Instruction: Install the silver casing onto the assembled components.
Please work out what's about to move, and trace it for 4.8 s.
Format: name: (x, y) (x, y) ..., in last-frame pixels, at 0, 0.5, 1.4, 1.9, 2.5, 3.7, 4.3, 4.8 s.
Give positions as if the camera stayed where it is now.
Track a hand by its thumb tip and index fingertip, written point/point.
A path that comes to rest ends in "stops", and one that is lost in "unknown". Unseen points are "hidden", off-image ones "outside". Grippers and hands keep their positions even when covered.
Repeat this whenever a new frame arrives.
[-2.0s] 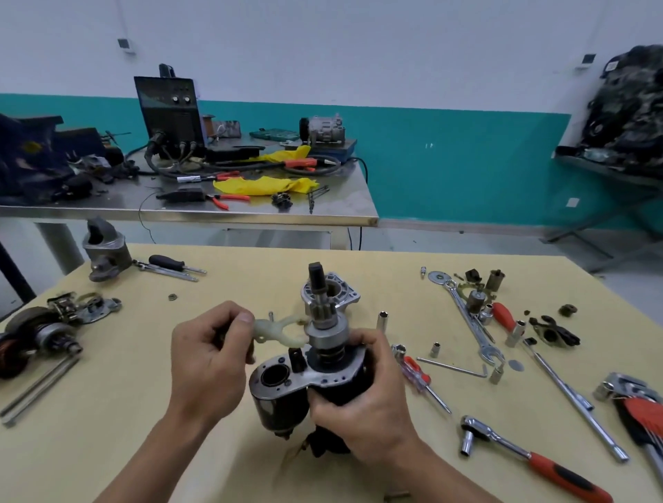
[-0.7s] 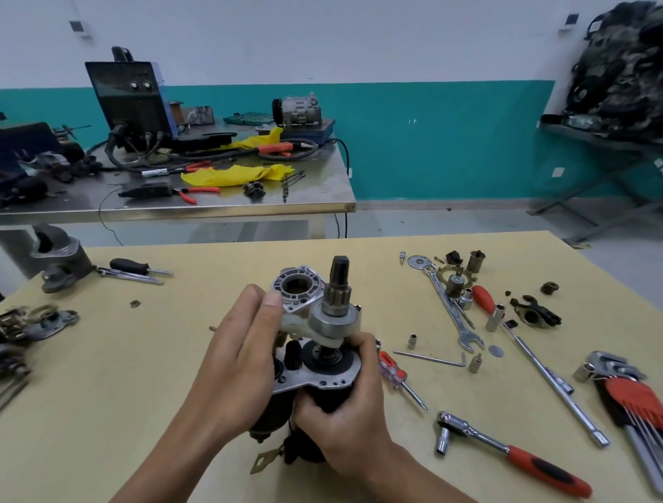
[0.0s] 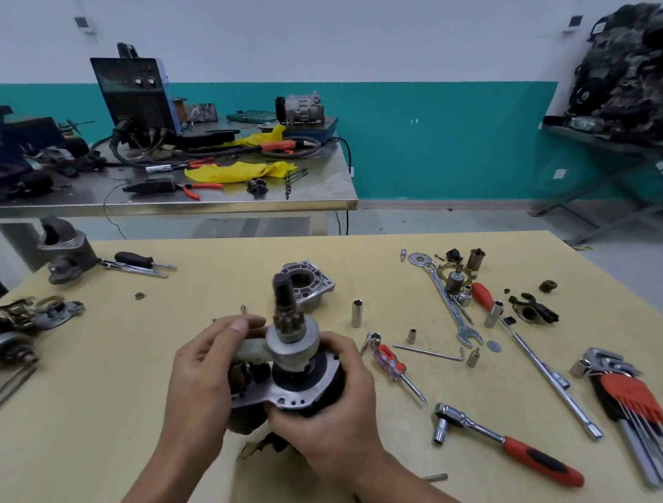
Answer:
black starter motor assembly: (290, 382) (276, 384) (317, 388) (321, 390) (320, 389) (314, 387) (302, 387) (309, 395)
white plastic fork lever with plunger: (254, 351) (243, 360) (292, 351) (299, 350) (304, 348) (289, 354) (275, 353) hidden
silver casing: (306, 283) (306, 283) (306, 283) (306, 283) (306, 283) (304, 299) (282, 239) (337, 303)
left hand: (241, 321)/(271, 322) (232, 343)/(249, 331) (273, 334)/(296, 308) (276, 337)/(290, 308) (275, 271)/(272, 279) (274, 309)/(333, 273) (312, 209)/(310, 233) (373, 370)/(364, 217)
right hand: (268, 394)/(300, 333) (256, 406)/(293, 335) (351, 331)/(312, 331) (368, 327)/(316, 320) (356, 351)/(320, 351) (350, 346)/(317, 356) (349, 346)/(313, 363) (367, 336)/(308, 341)

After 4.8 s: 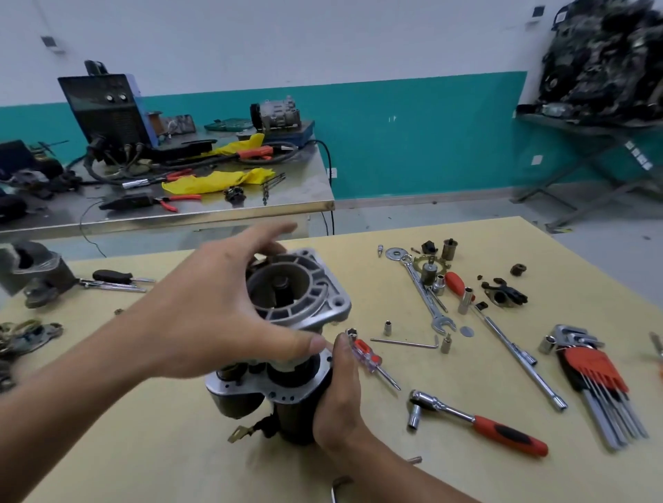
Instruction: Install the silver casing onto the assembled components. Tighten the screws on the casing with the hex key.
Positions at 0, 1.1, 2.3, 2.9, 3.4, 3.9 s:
black starter motor assembly: (280, 392) (280, 405) (244, 402) stops
silver casing: (285, 301) (271, 342) (205, 350) stops
long socket screw: hidden hidden (323, 358) (270, 298) (274, 312) (274, 310)
long socket screw: hidden hidden (289, 385) (289, 385) (289, 385) (313, 379)
left hand: (318, 360)/(313, 217) (214, 351)/(253, 347) (181, 367)/(194, 340) stops
right hand: (332, 331)/(278, 341) (318, 334)/(292, 321) (348, 344)/(346, 349) (266, 279)/(261, 272) (289, 268)/(278, 279) (345, 367)/(340, 372)

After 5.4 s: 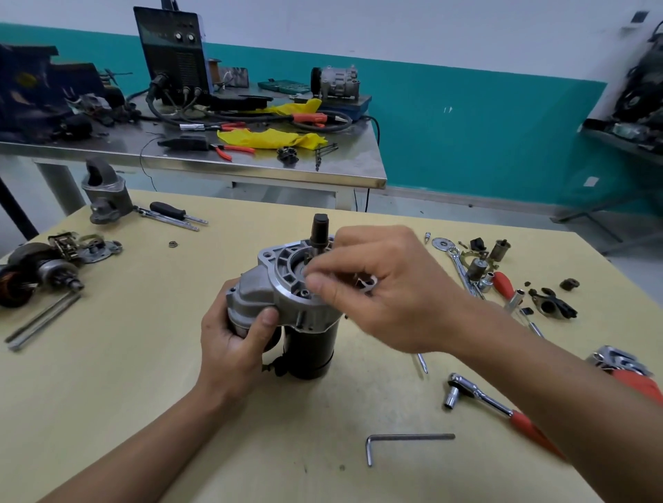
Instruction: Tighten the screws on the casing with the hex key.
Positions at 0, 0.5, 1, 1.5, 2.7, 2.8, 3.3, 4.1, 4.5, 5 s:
silver casing: (285, 288) (287, 286) (299, 286) (311, 291) (309, 284) (304, 284) (310, 283) stops
long socket screw: hidden hidden (348, 271) (363, 283) (357, 273) (351, 272) (358, 274) (354, 274) (353, 274) (359, 274)
long silver socket screw: (384, 309) (384, 309) (384, 309) (384, 309) (384, 309) (384, 309) (386, 310) (388, 310) (378, 330) (342, 282)
left hand: (267, 301)/(269, 279) (252, 297)/(265, 281) (261, 308)/(259, 288) (280, 312)/(275, 268) (282, 307)/(277, 277) (281, 307)/(274, 279) (290, 307)/(282, 280) (285, 305)/(278, 275) (284, 305)/(276, 275) (288, 303)/(280, 267)
right hand: (312, 272)/(307, 275) (315, 285)/(306, 265) (287, 361)/(296, 308) (293, 352)/(297, 326) (290, 354)/(303, 313) (298, 359)/(304, 316) (384, 295)/(385, 297) (393, 351)/(384, 349) (369, 333)/(379, 331) (382, 303)/(377, 287)

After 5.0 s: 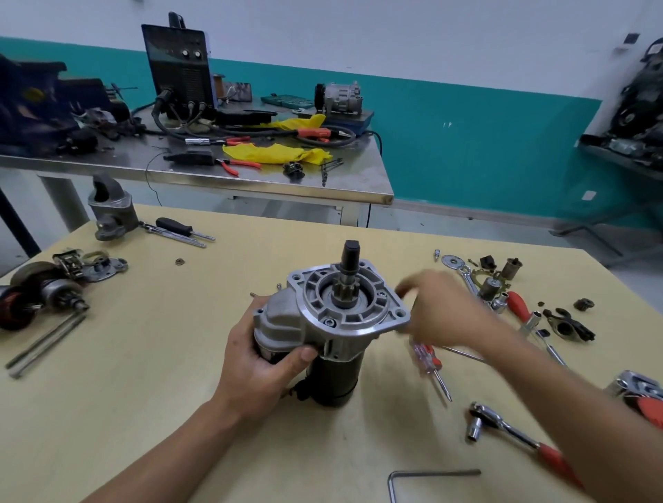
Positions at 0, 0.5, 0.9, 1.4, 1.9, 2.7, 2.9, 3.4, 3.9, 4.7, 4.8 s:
black starter motor assembly: (331, 376) (332, 375) (332, 375) (334, 374) (335, 376) (334, 377) (335, 375) (333, 378) (329, 382) (299, 400) (327, 387)
silver casing: (330, 312) (334, 312) (332, 314) (321, 312) (324, 313) (322, 311) (323, 311) (329, 314) (299, 333) (360, 291) (310, 310)
long socket screw: (329, 323) (333, 324) (330, 324) (315, 322) (318, 322) (315, 322) (318, 321) (328, 321) (329, 320) stops
long silver socket screw: (364, 310) (320, 248) (325, 267) hidden hidden hidden hidden hidden hidden hidden hidden
short dark screw: (372, 336) (372, 336) (372, 336) (372, 336) (372, 336) (372, 336) (375, 319) (394, 235) (260, 309) (262, 317) (262, 318)
left hand: (309, 332)/(298, 292) (313, 330)/(303, 294) (311, 331)/(302, 294) (301, 336)/(289, 297) (303, 335)/(292, 298) (301, 334)/(292, 303) (302, 333)/(291, 299) (310, 334)/(294, 294) (314, 342)/(295, 306) (310, 333)/(302, 322) (318, 339)/(298, 309)
right hand: (400, 327)/(394, 310) (321, 245)/(308, 233) (326, 255)/(322, 264) (314, 269)/(310, 280) (302, 262)/(312, 279) (372, 310)/(373, 319) (373, 325)/(371, 333) (395, 221)/(399, 209) (258, 275)/(243, 279) (279, 333)/(263, 328) (343, 343)/(333, 344)

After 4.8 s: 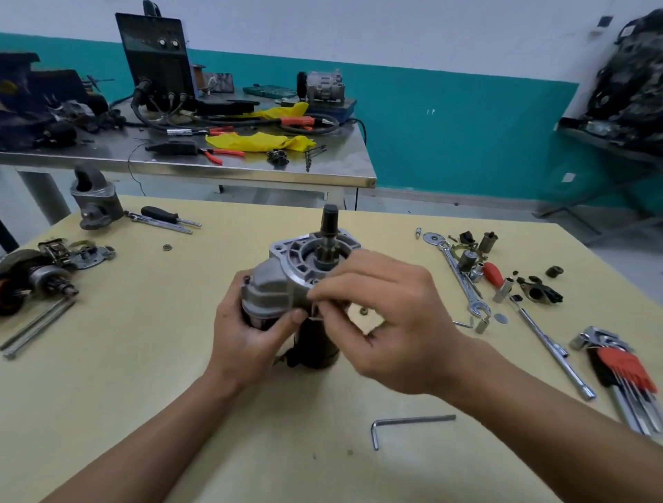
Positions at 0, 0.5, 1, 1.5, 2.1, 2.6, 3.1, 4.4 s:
silver casing: (293, 276) (312, 277) (311, 279) (303, 282) (308, 286) (304, 286) (298, 286) (309, 278)
silver hex key: (408, 420) (389, 425) (343, 206) (333, 227) (339, 224) (325, 224) (320, 226) (343, 322)
left hand: (301, 301)/(282, 276) (298, 305)/(278, 275) (299, 303)/(281, 273) (302, 300)/(284, 268) (282, 295)/(287, 273) (296, 299)/(287, 274) (313, 325)/(290, 268) (300, 326)/(295, 290)
right hand: (321, 297)/(312, 298) (421, 402)/(418, 410) (341, 211)/(334, 214) (332, 225)/(323, 241) (320, 235)/(337, 243) (316, 224)/(314, 246) (302, 229)/(310, 246) (302, 353)/(313, 310)

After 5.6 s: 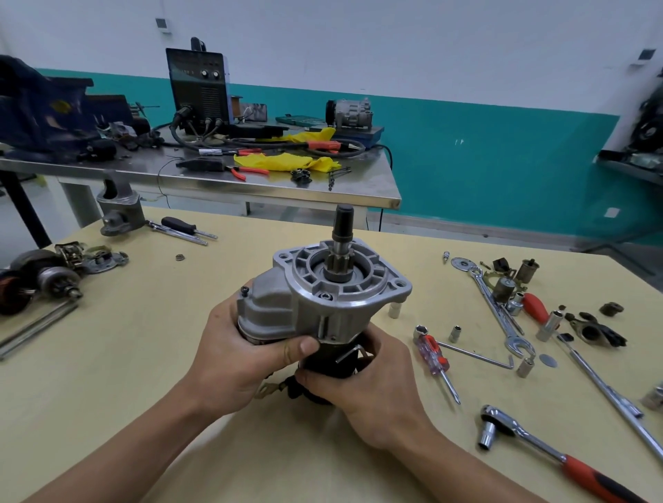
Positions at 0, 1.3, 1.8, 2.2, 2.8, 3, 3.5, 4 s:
silver casing: (322, 294) (309, 298) (307, 299) (305, 300) (305, 299) (306, 297) (320, 296) (311, 296)
silver hex key: (354, 351) (338, 222) (334, 226) (333, 222) (333, 223) (335, 234) (337, 233) (331, 210)
left hand: (311, 342)/(305, 297) (310, 337)/(301, 285) (312, 345)/(298, 294) (306, 342)/(298, 292) (311, 341)/(301, 291) (314, 341)/(301, 292) (318, 341)/(304, 283) (317, 343)/(303, 283)
right hand: (302, 378)/(321, 332) (338, 205)/(317, 208) (317, 226)/(315, 222) (322, 215)/(304, 214) (322, 220)/(318, 157) (328, 185)/(318, 207) (314, 160)/(377, 221) (331, 146)/(332, 170)

